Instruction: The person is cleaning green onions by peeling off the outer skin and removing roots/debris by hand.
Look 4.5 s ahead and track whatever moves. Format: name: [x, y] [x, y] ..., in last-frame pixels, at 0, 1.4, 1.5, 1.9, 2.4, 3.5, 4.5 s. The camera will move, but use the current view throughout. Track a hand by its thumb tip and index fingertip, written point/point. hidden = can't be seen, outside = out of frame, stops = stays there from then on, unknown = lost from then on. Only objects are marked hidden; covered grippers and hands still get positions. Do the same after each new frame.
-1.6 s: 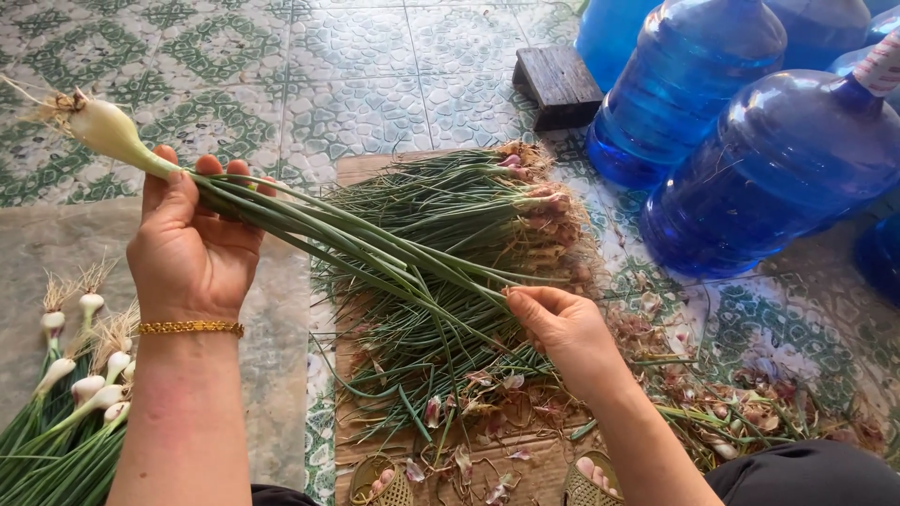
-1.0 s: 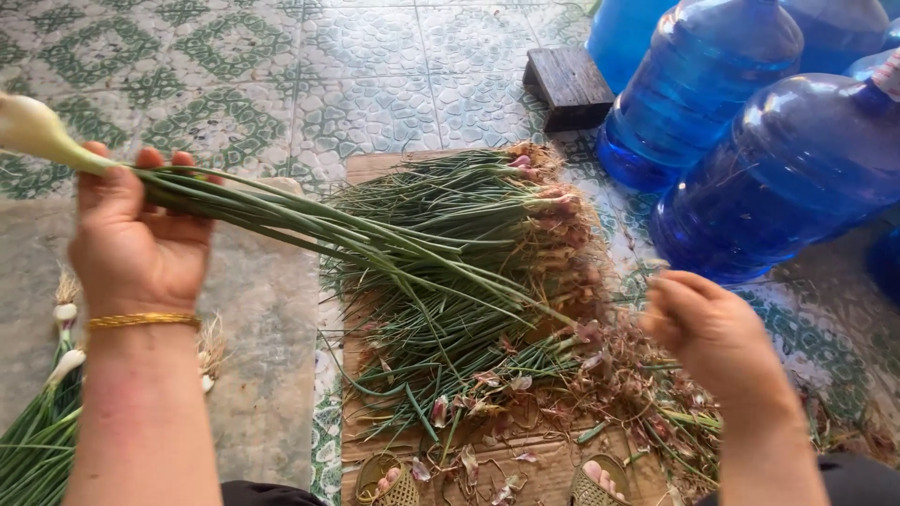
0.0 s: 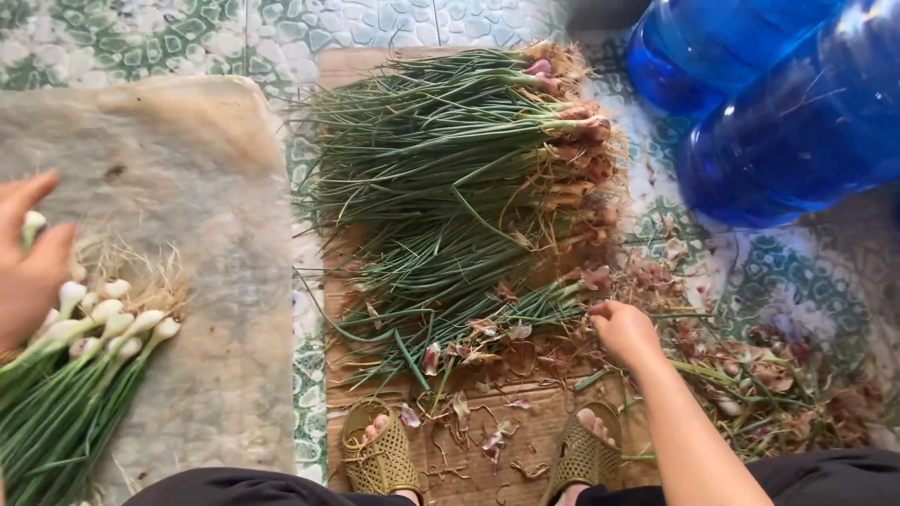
green onion with round bulb: hidden [632, 316] [632, 313] [659, 309] outside [607, 384] [605, 339]
left hand: [104, 209]/[93, 156] [477, 316]/[492, 280] [485, 313]/[497, 278] [530, 313]/[543, 275] [606, 341]/[595, 313] [550, 307]/[533, 275] [539, 301]/[535, 287]
right hand: [596, 322]/[595, 317] [693, 350]/[708, 338] [668, 334]/[659, 318] [694, 303]/[686, 294] [728, 296]/[711, 266] [774, 197]/[739, 218] [706, 259]/[685, 233]

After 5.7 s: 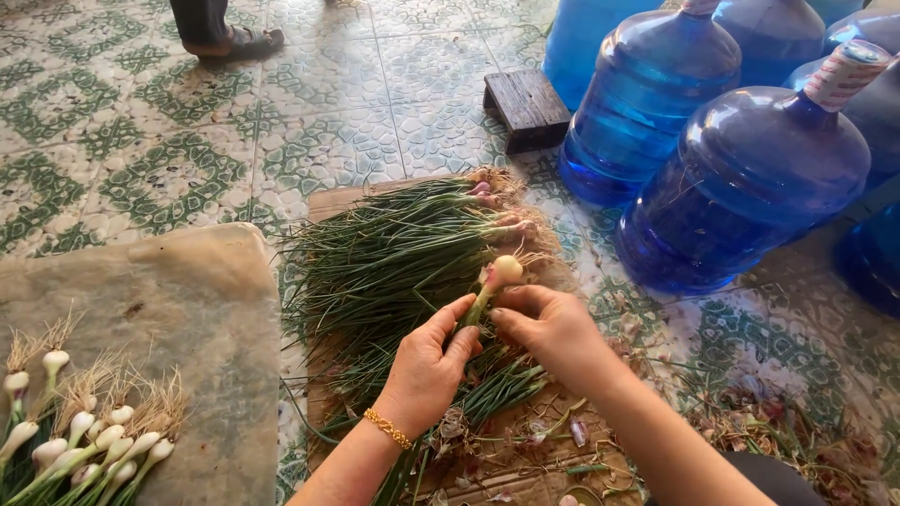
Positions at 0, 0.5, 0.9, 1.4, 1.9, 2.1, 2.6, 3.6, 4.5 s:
green onion with round bulb: [465, 325] [473, 329] [468, 324] [480, 332] [448, 323] [451, 354] [463, 338] [457, 366] [472, 361]
left hand: [472, 338]/[477, 301] [475, 348]/[482, 306] [466, 333]/[479, 307] [479, 349]/[488, 310] [455, 325]/[465, 301] [458, 326]/[471, 304] [471, 332]/[484, 309] [458, 340]/[491, 328] [472, 349]/[496, 323]
right hand: [501, 317]/[495, 304] [512, 302]/[501, 311] [565, 274]/[562, 272] [505, 294]/[498, 300] [573, 266]/[574, 265] [510, 305]/[498, 294] [501, 283]/[510, 295] [545, 273]/[536, 250] [517, 300]/[512, 303]

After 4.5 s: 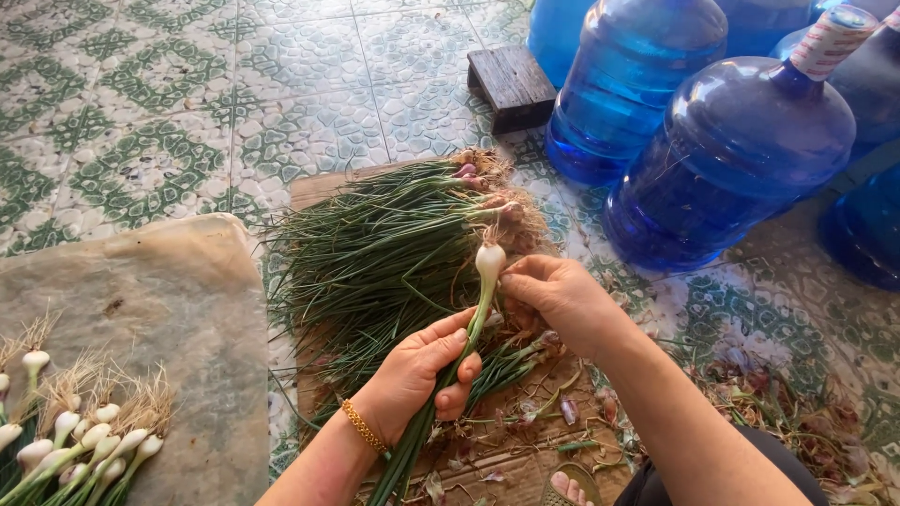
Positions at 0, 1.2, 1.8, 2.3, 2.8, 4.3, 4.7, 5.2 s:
green onion with round bulb: [461, 346] [446, 361] [335, 263] [112, 356] outside hidden hidden hidden
green onion with slender bulb: hidden hidden hidden hidden hidden [481, 279] [399, 240] [384, 233]
left hand: [460, 334]/[485, 307] [454, 333]/[484, 306] [275, 209]/[268, 174] unknown
right hand: [505, 283]/[501, 286] [592, 229]/[591, 240] [637, 253]/[658, 270] [560, 310]/[544, 295] [543, 340]/[541, 337] [491, 312]/[489, 306] [560, 404]/[564, 393] [466, 358]/[476, 343]

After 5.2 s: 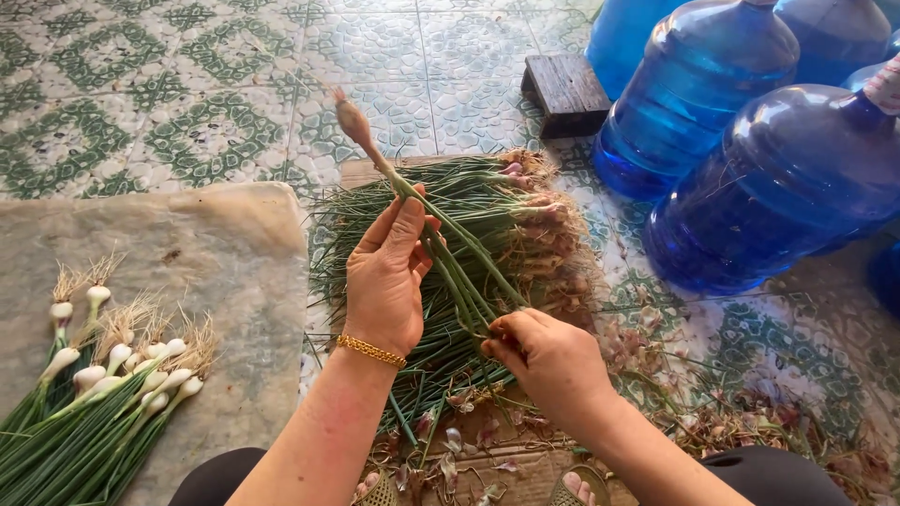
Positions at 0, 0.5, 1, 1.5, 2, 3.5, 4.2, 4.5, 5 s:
green onion with slender bulb: [426, 214] [373, 209] [384, 215] [385, 227] [372, 246] [509, 306] [502, 309] [495, 309] [514, 326]
left hand: [414, 213]/[417, 195] [342, 174]/[341, 161] [344, 177]/[349, 166] [334, 178]/[344, 167] [317, 187]/[332, 183] [502, 325]/[513, 295] [491, 318]/[503, 294] [496, 324]/[502, 293] [512, 349]/[526, 304]
right hand: [488, 345]/[500, 333] [569, 345]/[559, 330] [518, 324]/[512, 311] [523, 315]/[520, 312] [578, 305]/[554, 309] [533, 304]/[522, 289] [709, 232]/[701, 222] [573, 288]/[564, 271] [555, 280]/[538, 288]

